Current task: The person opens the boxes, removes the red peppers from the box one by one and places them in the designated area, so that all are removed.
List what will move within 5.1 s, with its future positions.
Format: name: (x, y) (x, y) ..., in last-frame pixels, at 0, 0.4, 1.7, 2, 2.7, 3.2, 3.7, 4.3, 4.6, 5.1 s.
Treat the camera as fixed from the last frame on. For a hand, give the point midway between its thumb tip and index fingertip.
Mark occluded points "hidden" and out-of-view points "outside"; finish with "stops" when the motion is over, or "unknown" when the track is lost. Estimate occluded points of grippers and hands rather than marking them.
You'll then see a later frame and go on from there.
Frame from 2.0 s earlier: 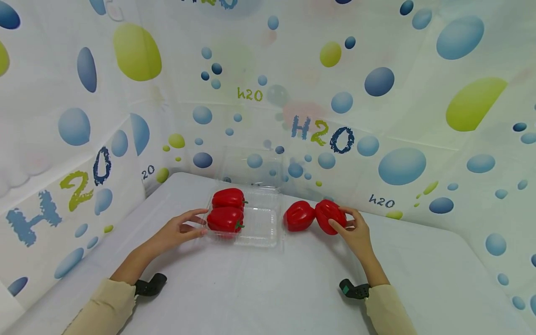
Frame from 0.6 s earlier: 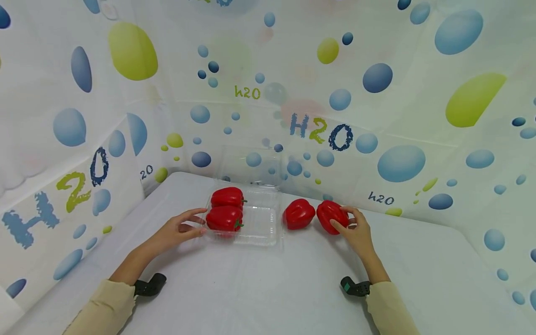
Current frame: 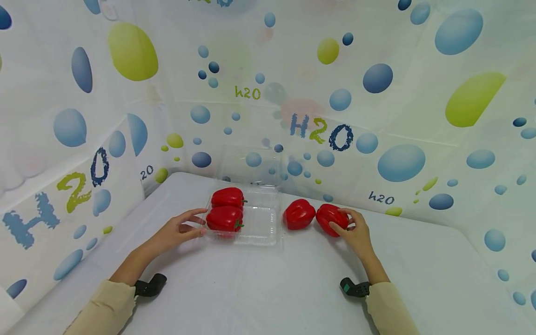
right hand: (329, 215) (328, 216) (330, 214) (330, 213) (332, 211) (332, 210) (331, 209) (328, 209) (324, 209) (317, 212)

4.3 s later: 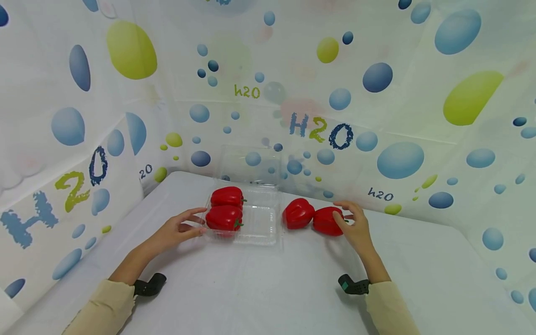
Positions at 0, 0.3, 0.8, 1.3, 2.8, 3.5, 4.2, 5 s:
right hand: (328, 208) (324, 208) (316, 211) (307, 214) (285, 221) (274, 227) (261, 228) (244, 230)

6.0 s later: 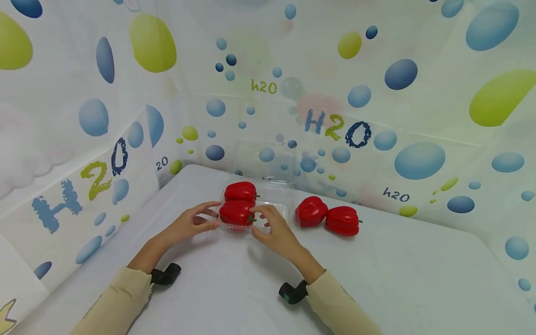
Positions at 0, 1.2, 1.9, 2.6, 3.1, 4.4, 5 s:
red bell pepper: (237, 213) (237, 213) (238, 212) (241, 210) (241, 209) (242, 207) (247, 209)
right hand: (244, 220) (235, 212) (235, 211) (241, 207) (243, 206) (246, 204) (252, 206)

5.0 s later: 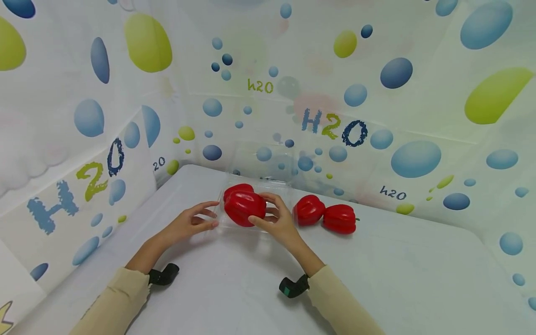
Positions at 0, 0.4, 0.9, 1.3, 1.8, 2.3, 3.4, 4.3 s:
red bell pepper: (245, 208) (249, 211) (253, 214) (257, 216) (262, 220) (266, 225) (278, 231) (290, 235)
right hand: (249, 205) (254, 208) (258, 210) (262, 213) (267, 217) (270, 221) (283, 228) (296, 233)

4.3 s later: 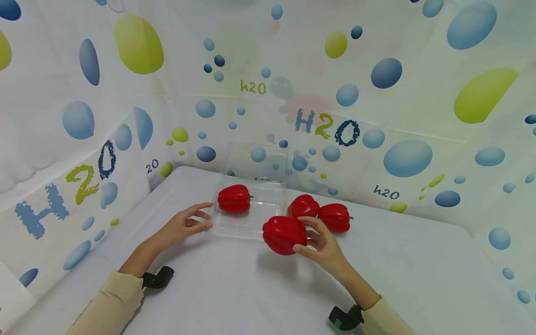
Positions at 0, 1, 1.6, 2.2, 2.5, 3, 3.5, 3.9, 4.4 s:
red bell pepper: (285, 234) (303, 235) (309, 232) (315, 232) (314, 233) (309, 237) stops
right hand: (290, 233) (308, 233) (314, 230) (320, 229) (320, 230) (312, 235) (309, 236) stops

